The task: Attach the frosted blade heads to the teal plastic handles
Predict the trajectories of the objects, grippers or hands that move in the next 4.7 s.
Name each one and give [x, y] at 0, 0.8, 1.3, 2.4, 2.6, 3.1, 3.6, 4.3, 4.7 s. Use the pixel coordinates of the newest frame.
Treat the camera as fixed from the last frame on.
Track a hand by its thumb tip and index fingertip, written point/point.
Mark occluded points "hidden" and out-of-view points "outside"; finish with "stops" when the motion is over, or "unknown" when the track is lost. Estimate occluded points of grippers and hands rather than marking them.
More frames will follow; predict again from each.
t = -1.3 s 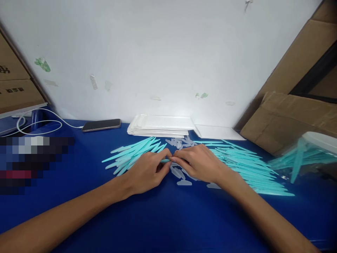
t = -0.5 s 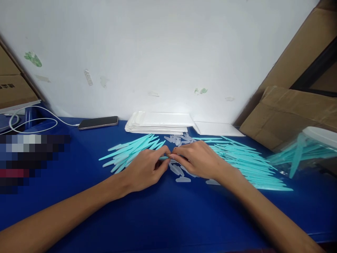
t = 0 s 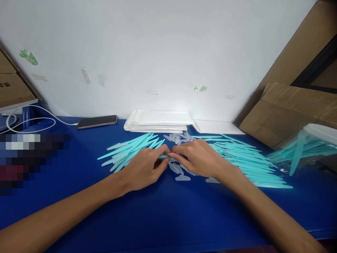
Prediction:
teal plastic handle: [164, 157] [164, 157] [164, 158] [164, 157] [166, 155] [169, 150] [166, 152] [172, 144] hidden
left hand: [169, 160]/[170, 161] [169, 160]/[170, 161] [170, 160]/[170, 161] [170, 159]/[170, 159] [169, 156]/[170, 157] [167, 151]/[176, 149] [169, 154]/[172, 152] [164, 149]/[167, 147] [136, 143]/[147, 133]
right hand: [171, 155]/[180, 160] [172, 155]/[180, 159] [172, 156]/[180, 161] [172, 154]/[178, 159] [172, 153]/[176, 156] [174, 148]/[178, 151] [175, 149]/[175, 153] [184, 136]/[188, 142] [218, 134]/[217, 134]

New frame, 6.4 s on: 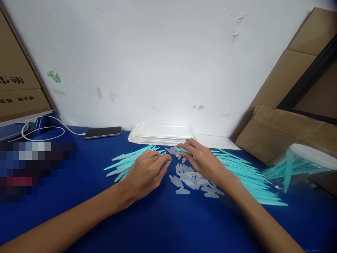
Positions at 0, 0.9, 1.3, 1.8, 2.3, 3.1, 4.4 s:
teal plastic handle: [182, 150] [174, 157] [173, 159] [172, 161] [173, 162] [171, 161] [171, 167]
frosted blade head: [168, 161] [165, 154] [167, 156] [167, 158] [167, 161] [166, 160] [164, 166]
left hand: [168, 164]/[171, 161] [168, 156]/[166, 154] [171, 158]/[168, 157] [171, 158]/[168, 159] [172, 161]/[173, 163] [172, 161]/[170, 163] [172, 167]/[171, 171]
right hand: [182, 153]/[176, 146] [177, 161]/[174, 158] [175, 164]/[173, 161] [175, 165]/[173, 162] [173, 166]/[169, 152] [174, 165]/[175, 164] [172, 170]/[177, 171]

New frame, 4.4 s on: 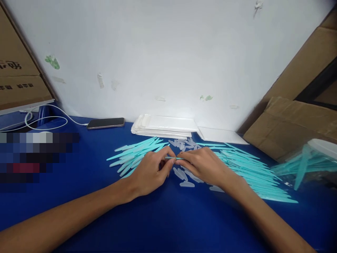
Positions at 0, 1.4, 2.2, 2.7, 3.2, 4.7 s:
right hand: [176, 162]/[181, 164] [176, 164]/[181, 166] [177, 165]/[182, 168] [178, 166]/[185, 169] stops

